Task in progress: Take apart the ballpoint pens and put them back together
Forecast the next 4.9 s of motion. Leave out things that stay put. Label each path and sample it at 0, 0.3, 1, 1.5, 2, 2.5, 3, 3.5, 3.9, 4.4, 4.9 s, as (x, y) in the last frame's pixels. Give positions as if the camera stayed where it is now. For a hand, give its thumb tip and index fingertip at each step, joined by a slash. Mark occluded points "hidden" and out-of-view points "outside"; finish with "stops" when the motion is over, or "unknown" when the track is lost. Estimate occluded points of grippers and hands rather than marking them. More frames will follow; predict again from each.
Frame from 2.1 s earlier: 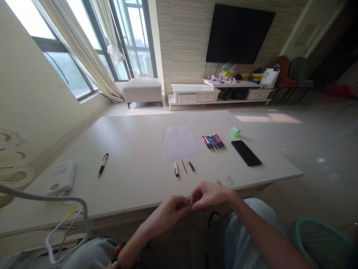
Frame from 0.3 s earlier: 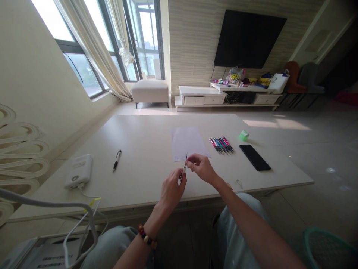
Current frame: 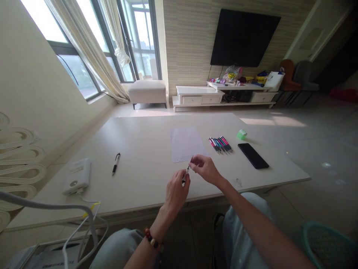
white ballpoint pen barrel: (185, 178) (184, 171) hidden hidden hidden hidden hidden hidden hidden hidden (187, 169)
thin pen refill: (190, 164) (187, 167) (181, 155) (179, 155) (191, 155) (196, 156) (196, 156) (192, 158) (189, 157) (194, 160) hidden
black pen grip with tip: (199, 166) (199, 166) (199, 166) (199, 166) (199, 166) (199, 166) (199, 166) (199, 166) (195, 163) (199, 150) (190, 159)
small metal pen spring: hidden hidden hidden hidden (198, 150) (198, 150) (198, 152) (192, 155) hidden hidden hidden
left hand: (187, 176)/(188, 176) (186, 174)/(189, 172) (182, 163)/(185, 165) (179, 162)/(182, 165) (191, 162)/(194, 166) (195, 164)/(197, 167) (195, 164)/(198, 167) (193, 163)/(195, 166) (189, 164)/(192, 167) (193, 167)/(195, 170) (192, 165)/(192, 169)
right hand: (191, 165)/(192, 165) (187, 168)/(187, 168) (193, 167)/(192, 161) (192, 164)/(190, 165) (201, 146)/(201, 145) (199, 148)/(200, 147) (199, 148)/(199, 147) (194, 155)/(194, 151) (191, 159)/(195, 161) (202, 147)/(200, 148) (192, 158)/(192, 158)

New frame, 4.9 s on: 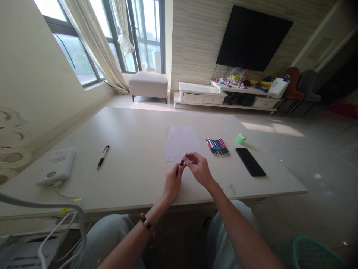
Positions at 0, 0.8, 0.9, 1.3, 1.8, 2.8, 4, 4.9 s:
white ballpoint pen barrel: (179, 170) (180, 170) (179, 170) (180, 170) (180, 172) (180, 170) (216, 144) (203, 147)
black pen grip with tip: (183, 161) (184, 162) (183, 162) (185, 162) (184, 164) (172, 155) (203, 153) (195, 151)
left hand: (184, 167)/(185, 171) (184, 168)/(186, 171) (183, 168)/(186, 170) (184, 169)/(187, 171) (184, 169)/(187, 172) (178, 161)/(181, 164) (192, 175)/(191, 165) (191, 176)/(192, 168)
right hand: (185, 159)/(185, 159) (186, 158)/(183, 155) (186, 158)/(185, 157) (188, 157)/(185, 157) (187, 159)/(186, 159) (188, 158)/(186, 154) (223, 134)/(216, 145) (192, 147)/(192, 151)

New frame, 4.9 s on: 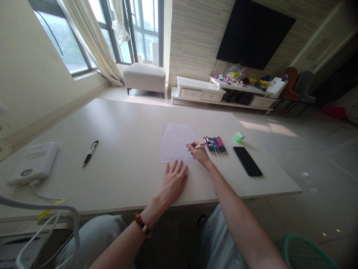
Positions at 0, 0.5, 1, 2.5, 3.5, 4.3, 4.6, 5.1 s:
white ballpoint pen barrel: (201, 146) (200, 148) (199, 148) (201, 138) hidden (203, 141) stops
black pen grip with tip: (191, 149) (190, 153) (190, 153) (204, 145) hidden (207, 150) stops
white ballpoint pen barrel: (93, 147) (93, 147) (93, 147) (93, 147) (104, 144) (169, 168) (165, 171) (160, 175)
black pen grip with tip: (87, 159) (87, 159) (87, 159) (87, 159) (100, 155) (175, 170) (170, 172) (165, 176)
left hand: (187, 175)/(188, 167) (187, 176)/(188, 167) (187, 176)/(188, 167) (181, 166)/(181, 167) (110, 155)/(108, 159) (162, 170)/(169, 170) (160, 171)/(166, 175) (157, 175)/(162, 179)
right hand: (188, 145)/(189, 149) (190, 151)/(188, 155) (190, 152)/(188, 156) (201, 147)/(202, 145) (197, 146)/(197, 147) (174, 164)/(170, 178) (168, 174)/(169, 179) (162, 179)/(164, 182)

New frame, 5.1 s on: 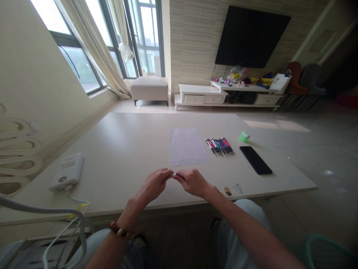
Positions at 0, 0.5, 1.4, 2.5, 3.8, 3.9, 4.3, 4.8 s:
white ballpoint pen barrel: (173, 175) (172, 172) (175, 170) (182, 178) (183, 179) (183, 180) (182, 180) (183, 182)
black pen grip with tip: (177, 176) (180, 172) (184, 168) (187, 160) (194, 151) (195, 150) (198, 167) hidden
left hand: (170, 176)/(174, 180) (166, 174)/(173, 175) (171, 175)/(176, 175) (185, 172)/(187, 174) (187, 170)/(190, 172) (187, 170)/(190, 174) stops
right hand: (174, 179)/(176, 182) (177, 174)/(176, 176) (181, 171)/(182, 168) (184, 164)/(185, 160) (192, 158)/(191, 151) (193, 156)/(193, 150) (198, 172)/(198, 163) (187, 165)/(185, 167)

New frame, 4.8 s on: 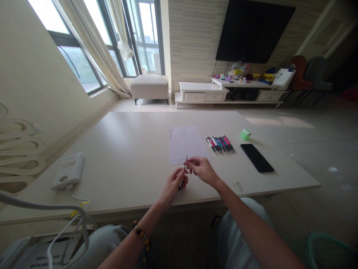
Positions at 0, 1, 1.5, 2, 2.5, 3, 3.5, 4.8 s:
thin pen refill: (186, 163) (184, 161) (183, 170) (187, 170) (191, 170) (191, 170) (191, 170) (200, 157)
white ballpoint pen barrel: (182, 182) (181, 181) (174, 179) (177, 178) (181, 168) (184, 173) stops
left hand: (185, 170)/(187, 175) (183, 169)/(186, 174) (176, 166)/(179, 168) (179, 167)/(179, 165) (185, 166)/(183, 167) (191, 237)/(193, 245) unknown
right hand: (185, 164)/(183, 166) (186, 160)/(185, 163) (184, 173)/(185, 168) (190, 168)/(193, 170) (203, 159)/(204, 163) (202, 260)/(200, 255) (204, 249)/(201, 246) (196, 162)/(195, 163)

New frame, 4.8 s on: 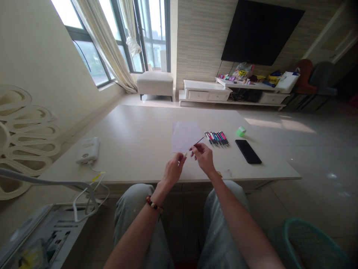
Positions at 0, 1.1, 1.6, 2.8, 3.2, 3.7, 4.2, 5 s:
thin pen refill: (197, 143) (181, 147) (182, 147) (186, 151) (185, 150) (188, 150) hidden hidden
black pen grip with tip: (198, 155) (198, 155) hidden hidden (198, 150) (196, 142) (186, 149) (187, 152)
small metal pen spring: (192, 156) (192, 156) hidden (187, 148) hidden hidden hidden hidden
right hand: (193, 147)/(192, 148) (195, 148)/(194, 147) (190, 154)/(189, 154) (188, 148)/(187, 147) (195, 152)/(198, 152) (196, 143)/(195, 142) (185, 152)/(185, 151) (189, 147)/(190, 147)

